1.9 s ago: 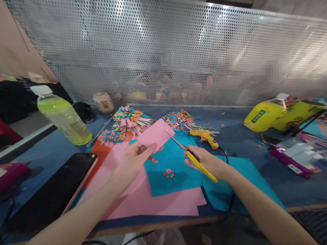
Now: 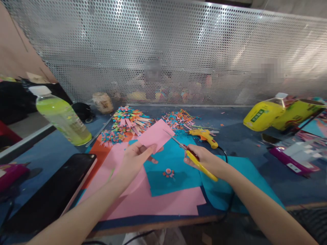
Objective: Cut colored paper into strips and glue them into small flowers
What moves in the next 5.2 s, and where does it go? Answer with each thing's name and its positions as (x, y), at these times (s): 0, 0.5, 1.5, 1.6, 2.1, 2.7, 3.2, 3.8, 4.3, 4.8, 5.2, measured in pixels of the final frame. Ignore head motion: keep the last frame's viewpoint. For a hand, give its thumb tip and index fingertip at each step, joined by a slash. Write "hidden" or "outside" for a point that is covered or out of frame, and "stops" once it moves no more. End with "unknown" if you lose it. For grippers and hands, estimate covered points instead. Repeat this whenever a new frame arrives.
pink paper rectangle: (156, 135) (155, 136) (159, 139) (159, 139) (162, 142) (162, 156) (144, 158) (121, 161) stops
small pink paper strip: hidden hidden hidden hidden hidden hidden (162, 154) (163, 156) (165, 153) (167, 150) (174, 152)
left hand: (157, 146)/(158, 146) (158, 145)/(157, 142) (160, 148)/(160, 145) (160, 148)/(160, 146) (163, 151)/(159, 155) (161, 158)/(155, 163) (146, 150)/(144, 138) (160, 157)/(165, 154) (166, 156)/(167, 155) (165, 145)/(166, 147) (170, 147)/(172, 149)
right hand: (183, 159)/(190, 159) (183, 159)/(192, 159) (183, 159)/(193, 160) (183, 159)/(193, 160) (182, 160)/(192, 160) (182, 157)/(194, 158) (181, 157)/(192, 158) (182, 156)/(191, 158) (182, 155)/(191, 157) (179, 156)/(186, 152) (176, 164)/(183, 156)

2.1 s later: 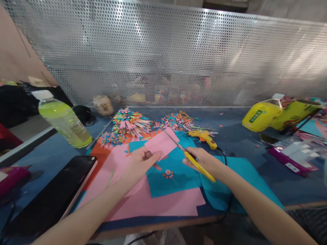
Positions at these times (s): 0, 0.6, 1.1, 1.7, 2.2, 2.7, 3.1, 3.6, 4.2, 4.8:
pink paper rectangle: (161, 144) (161, 157) (143, 159) (120, 162) stops
small pink paper strip: hidden hidden (161, 155) (162, 157) (165, 154) (166, 151) (173, 153) (176, 156) (169, 147) (152, 138)
left hand: (162, 153)/(159, 156) (160, 159)/(155, 164) (145, 152)/(144, 140) (160, 158)/(164, 155) (166, 157)/(167, 156) (164, 146)/(165, 148) (169, 148)/(171, 150) (178, 165)/(180, 151) (169, 153)/(168, 154) (156, 143)/(155, 144)
right hand: (181, 161)/(191, 161) (181, 158)/(193, 159) (180, 158)/(191, 159) (181, 157)/(190, 159) (181, 156)/(190, 158) (177, 157)/(185, 153) (175, 165)/(182, 157) (179, 169)/(183, 162) (180, 159)/(184, 154) (180, 163)/(186, 163)

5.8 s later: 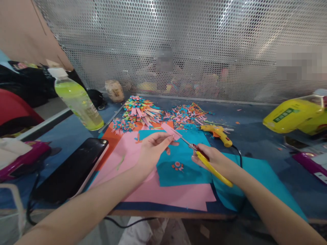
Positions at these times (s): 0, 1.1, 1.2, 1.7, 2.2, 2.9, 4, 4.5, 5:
yellow-handled scissors: (198, 153) (198, 153) (198, 153) (198, 154) (198, 154) (197, 154) (203, 143) stops
small pink paper strip: (171, 131) (170, 131) (170, 131) (170, 131) (174, 135) (177, 139) (165, 138) (160, 140) (160, 140)
thin pink paper sliver: hidden hidden hidden hidden hidden hidden (170, 158) (170, 158) (170, 150)
left hand: (174, 137)/(173, 138) (174, 137)/(172, 137) (174, 137)/(172, 137) (170, 133)/(169, 136) (173, 136)/(172, 139) (178, 139)/(177, 143) (163, 140)/(163, 143) (167, 158)/(172, 147) (173, 161)/(178, 156)
right hand: (192, 160)/(198, 159) (191, 159)/(204, 161) (191, 158)/(203, 161) (190, 158)/(204, 162) (190, 158)/(203, 161) (191, 159)/(203, 162) (195, 145)/(205, 150) stops

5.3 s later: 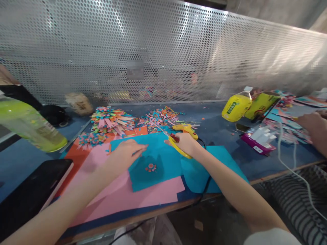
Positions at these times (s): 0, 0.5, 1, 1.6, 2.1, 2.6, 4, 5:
yellow-handled scissors: (172, 141) (171, 145) (169, 146) (169, 146) (169, 145) (168, 145) (168, 148) (168, 150)
small pink paper strip: (130, 146) (130, 145) (130, 144) (144, 145) (142, 144) (140, 142) (132, 136) (134, 137)
left hand: (145, 150)/(149, 148) (139, 141)/(140, 133) (132, 146)/(132, 137) (142, 148)/(141, 138) (144, 148)/(148, 143) (139, 140)/(140, 139) (139, 141)/(134, 142) (139, 141)/(138, 141)
right hand: (165, 142)/(176, 146) (165, 146)/(177, 148) (164, 149)/(175, 150) (163, 148)/(173, 149) (164, 148)/(174, 148) (162, 148)/(172, 147) (162, 153)/(171, 152) (163, 156)/(170, 153)

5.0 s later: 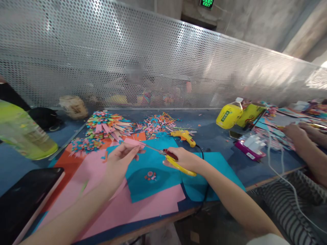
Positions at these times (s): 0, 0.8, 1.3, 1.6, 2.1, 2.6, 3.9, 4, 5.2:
right hand: (163, 164)/(169, 160) (163, 164)/(169, 161) (162, 163)/(169, 162) (163, 163)/(169, 162) (164, 163)/(169, 162) (163, 163)/(173, 163) (162, 164)/(172, 163) (162, 164)/(172, 164) (164, 155)/(173, 151)

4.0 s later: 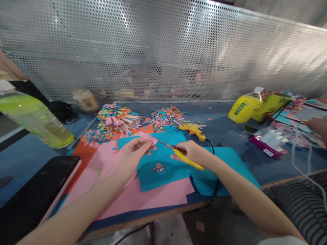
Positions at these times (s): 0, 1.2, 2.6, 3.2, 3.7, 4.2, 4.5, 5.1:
yellow-handled scissors: (176, 151) (176, 145) (177, 143) (170, 146) (172, 144) stops
small pink paper strip: (148, 137) (147, 140) (154, 140) (161, 155) stops
left hand: (153, 143)/(151, 143) (152, 144)/(151, 144) (154, 145)/(154, 142) (163, 153)/(161, 150) (163, 157)/(161, 148) (163, 155)/(162, 149) (163, 156)/(162, 149) (162, 153)/(161, 148)
right hand: (171, 157)/(181, 157) (172, 148)/(182, 145) (172, 146)/(177, 138) (160, 155)/(165, 146) (161, 153)/(165, 145) (162, 154)/(165, 146) (163, 153)/(165, 146) (164, 151)/(167, 146)

